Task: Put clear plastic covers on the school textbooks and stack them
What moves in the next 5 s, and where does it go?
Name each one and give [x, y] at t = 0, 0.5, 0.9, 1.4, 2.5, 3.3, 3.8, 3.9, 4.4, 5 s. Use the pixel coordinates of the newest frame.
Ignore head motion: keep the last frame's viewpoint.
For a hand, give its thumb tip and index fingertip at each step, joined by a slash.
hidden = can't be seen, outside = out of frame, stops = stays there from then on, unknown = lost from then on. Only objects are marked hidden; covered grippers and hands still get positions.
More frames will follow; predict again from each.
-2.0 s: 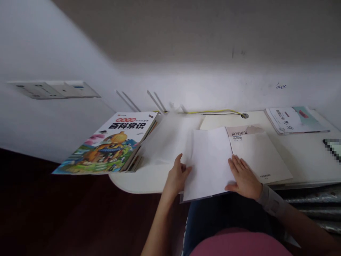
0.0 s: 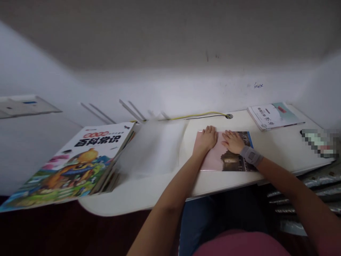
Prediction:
pink history textbook in clear cover: [226, 151] [225, 151] [227, 151] [225, 151] [226, 148] [229, 151] [227, 151] [228, 151] [229, 154] [235, 131]
left hand: [217, 134]/[215, 129] [230, 157]/[229, 143] [231, 156]/[228, 143] [201, 138]/[199, 138] [199, 131]/[196, 133] [223, 137]/[221, 135] [212, 137]/[210, 134] [210, 135]/[207, 134] [203, 134]/[199, 140] [205, 141]/[205, 136]
right hand: [223, 142]/[223, 135] [231, 142]/[232, 133] [235, 138]/[234, 132] [237, 136]/[237, 130] [248, 126]/[249, 128] [240, 126]/[245, 129] [244, 138]/[244, 130] [245, 138]/[246, 130] [244, 138]/[245, 130] [249, 135]/[244, 131]

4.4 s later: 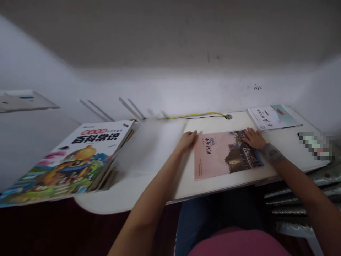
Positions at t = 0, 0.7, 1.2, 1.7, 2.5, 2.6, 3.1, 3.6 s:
pink history textbook in clear cover: [228, 154] [232, 131] [273, 113] [273, 115] [272, 118] stops
clear plastic book cover: hidden hidden hidden hidden [151, 148] [155, 149] [158, 148] [204, 146]
left hand: [202, 133]/[198, 139] [204, 141]/[204, 136] [263, 112]/[262, 112] unknown
right hand: [243, 139]/[244, 130] [247, 136]/[243, 132] [247, 137]/[244, 137] [247, 137]/[244, 136] [233, 149]/[229, 145] [221, 159]/[217, 155] [195, 169]/[204, 146] [259, 162]/[249, 153]

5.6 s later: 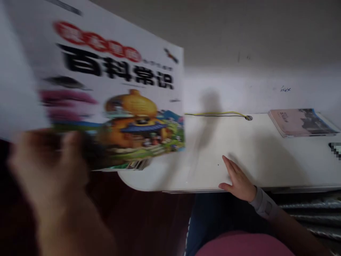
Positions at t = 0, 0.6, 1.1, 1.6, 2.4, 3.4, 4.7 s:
encyclopedia book with cartoon house picture: hidden [261, 143] [244, 134] [227, 150] [226, 149] [221, 147] [208, 149]
clear plastic book cover: [229, 151] [229, 151] [229, 151] [216, 153] [218, 152] hidden [217, 150]
right hand: [220, 185]/[224, 158] [275, 170]/[271, 163] [253, 152]/[250, 131] [211, 172]/[209, 158] [238, 161]/[240, 150] [238, 168]/[239, 155] [248, 175]/[248, 160]

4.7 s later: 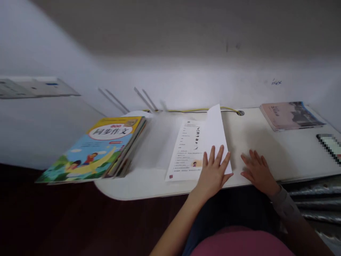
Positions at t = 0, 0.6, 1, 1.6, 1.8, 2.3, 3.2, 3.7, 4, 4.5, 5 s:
encyclopedia book with cartoon house picture: [199, 148] [206, 149] [207, 149] [209, 149] [210, 150] [210, 150] [210, 150] [211, 150] [211, 149] [211, 149] [215, 149]
clear plastic book cover: [208, 149] [214, 148] [215, 148] [213, 148] stops
left hand: [231, 175]/[230, 153] [248, 170]/[245, 157] [249, 169]/[247, 156] [254, 174]/[252, 159] [255, 176]/[253, 161] [254, 175]/[253, 162] [253, 170]/[253, 161] [255, 173]/[251, 158] [253, 170]/[249, 158] [252, 170]/[249, 159] [250, 167]/[246, 153]
right hand: [241, 172]/[241, 156] [250, 176]/[249, 160] [252, 175]/[255, 156] [252, 175]/[254, 157] [251, 175]/[253, 158] [252, 176]/[253, 158] [253, 176]/[254, 159] [257, 174]/[255, 160] [261, 172]/[257, 158] [265, 168]/[264, 157] [263, 169]/[264, 157]

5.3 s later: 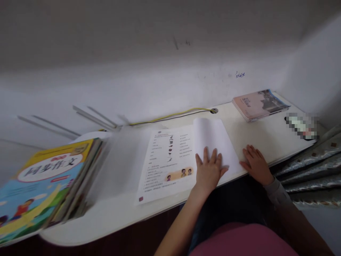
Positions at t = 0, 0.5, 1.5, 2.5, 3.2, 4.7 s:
encyclopedia book with cartoon house picture: [188, 157] [188, 158] [194, 155] [198, 155] [198, 155] [202, 156]
clear plastic book cover: [185, 157] [185, 157] [187, 157] hidden [193, 157] hidden
left hand: [226, 167]/[221, 154] [231, 170]/[227, 156] [162, 169]/[152, 160] unknown
right hand: [240, 162]/[243, 150] [240, 162]/[243, 150] [206, 176]/[206, 158] [206, 172]/[206, 155] [204, 174]/[205, 155] [211, 168]/[210, 153]

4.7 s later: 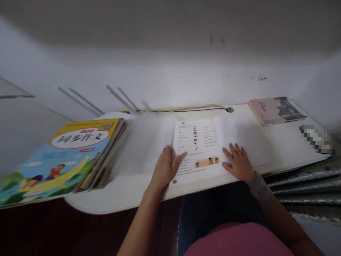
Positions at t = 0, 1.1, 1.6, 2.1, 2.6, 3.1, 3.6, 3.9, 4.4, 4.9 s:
encyclopedia book with cartoon house picture: [216, 151] [234, 139] [244, 142] [242, 141] [244, 142] [238, 139] [235, 141] [234, 140] [237, 141] [233, 143]
clear plastic book cover: hidden [225, 140] [196, 150] [202, 146] [203, 147] [201, 144] [196, 144] [196, 143] [196, 144] [193, 147]
right hand: [224, 164]/[224, 149] [235, 133]/[225, 128] [266, 141]/[263, 137] [266, 139]/[265, 135] [267, 141]/[261, 137] [220, 161]/[215, 148] [208, 163]/[206, 152] [212, 161]/[208, 147] [217, 156]/[216, 140] [212, 161]/[211, 146]

